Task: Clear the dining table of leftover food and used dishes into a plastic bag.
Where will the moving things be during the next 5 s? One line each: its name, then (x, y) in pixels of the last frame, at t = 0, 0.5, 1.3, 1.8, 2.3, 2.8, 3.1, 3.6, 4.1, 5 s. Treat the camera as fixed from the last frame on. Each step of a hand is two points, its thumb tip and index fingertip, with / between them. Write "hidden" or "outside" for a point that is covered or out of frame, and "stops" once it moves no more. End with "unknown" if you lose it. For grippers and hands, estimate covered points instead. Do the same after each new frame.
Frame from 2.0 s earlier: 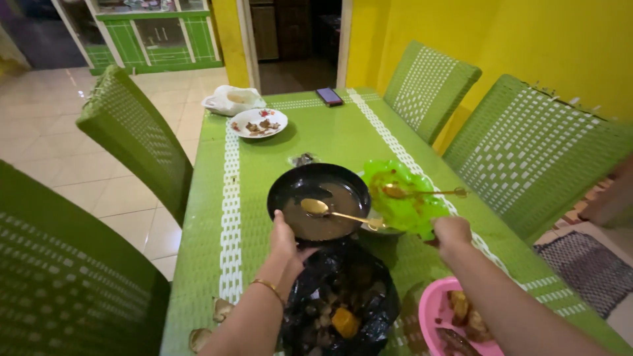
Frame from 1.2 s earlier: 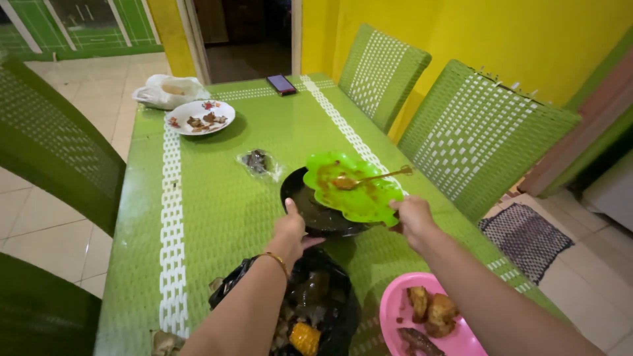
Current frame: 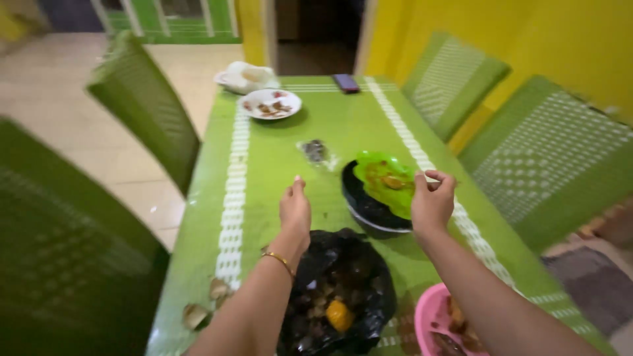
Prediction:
left hand: (297, 178)/(303, 187) (157, 208)/(187, 202) (50, 185)/(103, 185) outside/(24, 91) outside/(35, 64) (110, 12)/(136, 27) (178, 26)/(192, 39) (245, 33)/(255, 46) (257, 93)/(262, 101) (247, 85)/(252, 103)
right hand: (416, 173)/(430, 176) (304, 192)/(310, 189) (205, 215)/(211, 210) (115, 123)/(121, 122) (124, 87)/(148, 92) (185, 59)/(204, 69) (229, 74)/(235, 80) (279, 101)/(285, 107) (292, 152)/(292, 156) (281, 146)/(289, 151)

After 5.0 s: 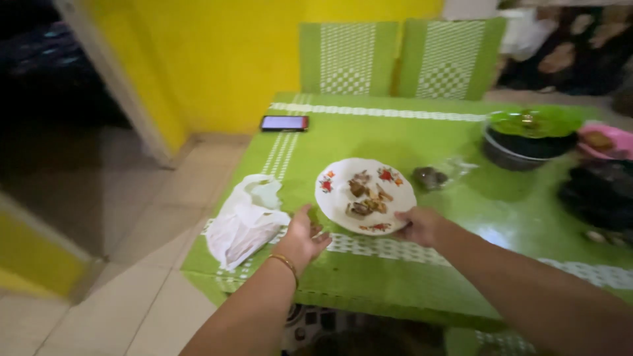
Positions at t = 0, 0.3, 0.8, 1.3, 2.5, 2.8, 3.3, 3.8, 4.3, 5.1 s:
white floral plate: (365, 196) (423, 180) (606, 184) outside outside outside (627, 189) (621, 225) (626, 211) (621, 192)
food scraps and bones: (367, 196) (425, 181) (613, 189) outside outside outside outside outside outside outside
left hand: (308, 205)/(315, 219) (372, 162)/(406, 165) (528, 160)/(536, 166) outside outside outside outside outside outside outside
right hand: (397, 212)/(394, 210) (460, 200)/(453, 194) (631, 197)/(605, 192) outside outside outside outside outside outside outside

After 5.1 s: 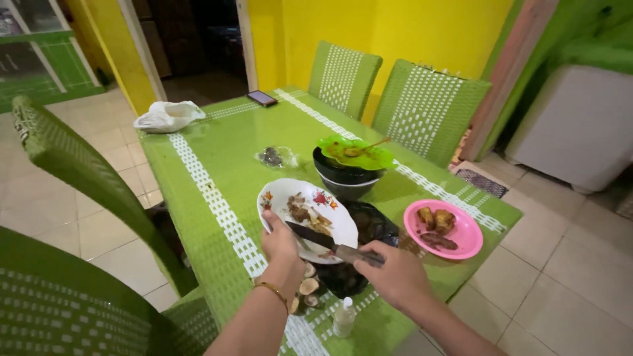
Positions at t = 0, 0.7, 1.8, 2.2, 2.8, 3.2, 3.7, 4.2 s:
white floral plate: (308, 221) (310, 235) (313, 227) (307, 222) (295, 216) (308, 216) (344, 195) (408, 198)
food scraps and bones: (309, 216) (333, 228) (353, 238) stops
kitchen knife: (332, 246) (363, 254) (367, 262) (381, 257) (332, 224) (381, 221) (456, 168) (467, 163)
left hand: (267, 211)/(276, 218) (277, 218)/(285, 227) (290, 202)/(280, 212) (283, 197)/(275, 211) (245, 206)/(268, 223) (257, 207)/(281, 216) (298, 186)/(318, 194) (364, 185)/(379, 195)
right hand: (357, 265)/(361, 254) (370, 267)/(384, 267) (374, 273)/(388, 279) (387, 265)/(400, 265) (368, 239)/(376, 225) (401, 231)/(398, 238) (441, 197)/(451, 196) (444, 193)/(449, 192)

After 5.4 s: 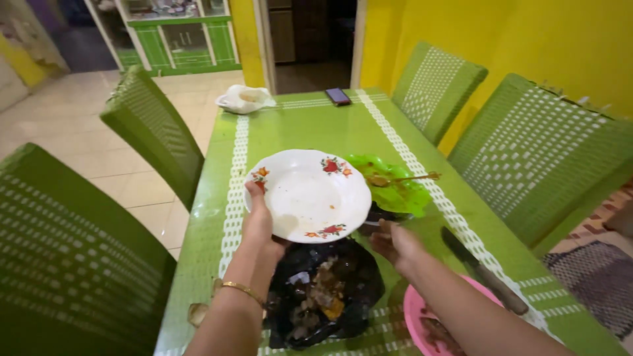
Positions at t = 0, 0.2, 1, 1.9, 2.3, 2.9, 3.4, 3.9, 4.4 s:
black bowl: (383, 211) (383, 211) (362, 202) (398, 171) (385, 182) (364, 201) (358, 202) (371, 200) (371, 200)
green scalloped plate: (390, 184) (390, 184) (383, 183) (414, 144) (397, 157) (374, 176) (370, 175) (376, 174) (376, 174)
sauce-stained gold spoon: (402, 179) (402, 179) (392, 175) (419, 132) (402, 144) (383, 166) (376, 164) (382, 163) (382, 163)
white floral plate: (308, 195) (287, 201) (279, 207) (304, 200) (348, 195) (353, 220) (358, 220) stops
black plastic bag: (324, 290) (324, 290) (324, 290) (324, 290) (324, 290) (324, 290) (324, 290) (317, 284) (314, 280)
left hand: (248, 183)/(276, 191) (230, 193)/(261, 194) (228, 198)/(256, 205) (256, 197)/(281, 198) (305, 183)/(328, 189) (313, 181)/(333, 193) (306, 178)/(317, 189) (238, 225)/(240, 233) (272, 282)/(277, 273)
right hand: (382, 221)/(378, 227) (374, 207)/(371, 221) (388, 197)/(392, 196) (437, 175)/(434, 168) (426, 187)/(420, 177) (402, 207)/(404, 197) (395, 203)/(394, 201) (355, 244)/(367, 250) (363, 282)/(368, 275)

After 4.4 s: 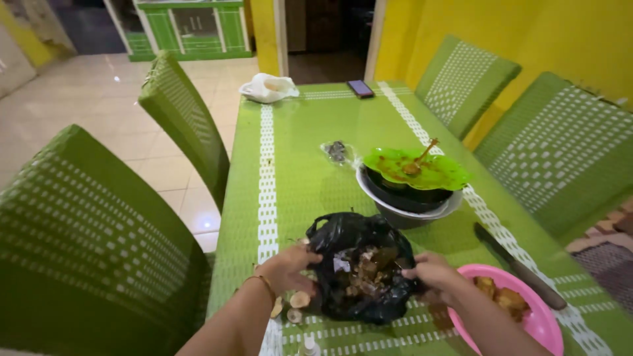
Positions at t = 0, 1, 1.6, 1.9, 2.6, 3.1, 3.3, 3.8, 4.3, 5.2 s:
black plastic bag: (361, 267) (376, 262) stops
small white spray bottle: (310, 347) (310, 347) (311, 328) (270, 252) (263, 222) (266, 228) stops
pile of fruit peels: (292, 304) (292, 304) (292, 304) (292, 304) (256, 279) (236, 285) (239, 289) (265, 293) (325, 234) (363, 260)
left hand: (315, 268)/(317, 260) (290, 344)/(311, 314) (321, 331)/(325, 316) (281, 252)/(281, 242) (270, 222)/(267, 213) (250, 273)/(241, 236) (257, 313)/(260, 266) (279, 300)/(274, 294) (337, 237)/(338, 236) (279, 262)/(284, 254)
right hand: (404, 271)/(407, 265) (341, 306)/(324, 282) (358, 292)/(365, 271) (330, 285)/(324, 266) (293, 274)/(302, 264) (256, 335)/(275, 284) (273, 323)/(279, 296) (296, 292)/(295, 283) (356, 241)/(357, 230) (329, 272)/(324, 270)

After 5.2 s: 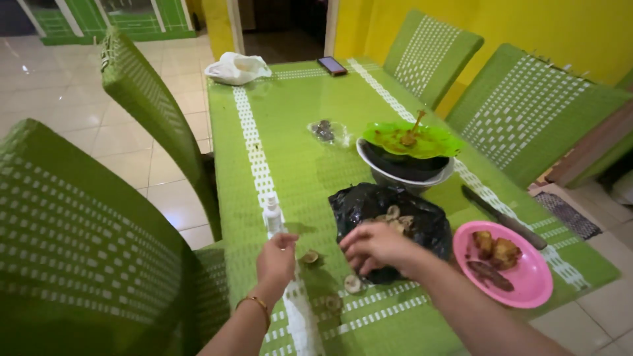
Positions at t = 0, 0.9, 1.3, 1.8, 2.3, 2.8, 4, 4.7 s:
black plastic bag: (391, 225) (391, 225) (391, 225) (391, 225) (391, 225) (391, 225) (387, 223) (379, 214)
left hand: (292, 247)/(294, 238) (336, 245)/(333, 244) (387, 210)/(380, 202) (281, 261)/(282, 255) (286, 264)/(288, 257) (329, 227)/(324, 221) (354, 178)/(353, 173) (360, 194)/(337, 168)
right hand: (351, 247)/(344, 246) (355, 257)/(354, 244) (409, 217)/(416, 198) (323, 272)/(319, 267) (328, 267)/(332, 267) (400, 211)/(406, 211) (421, 184)/(420, 178) (346, 163)/(336, 154)

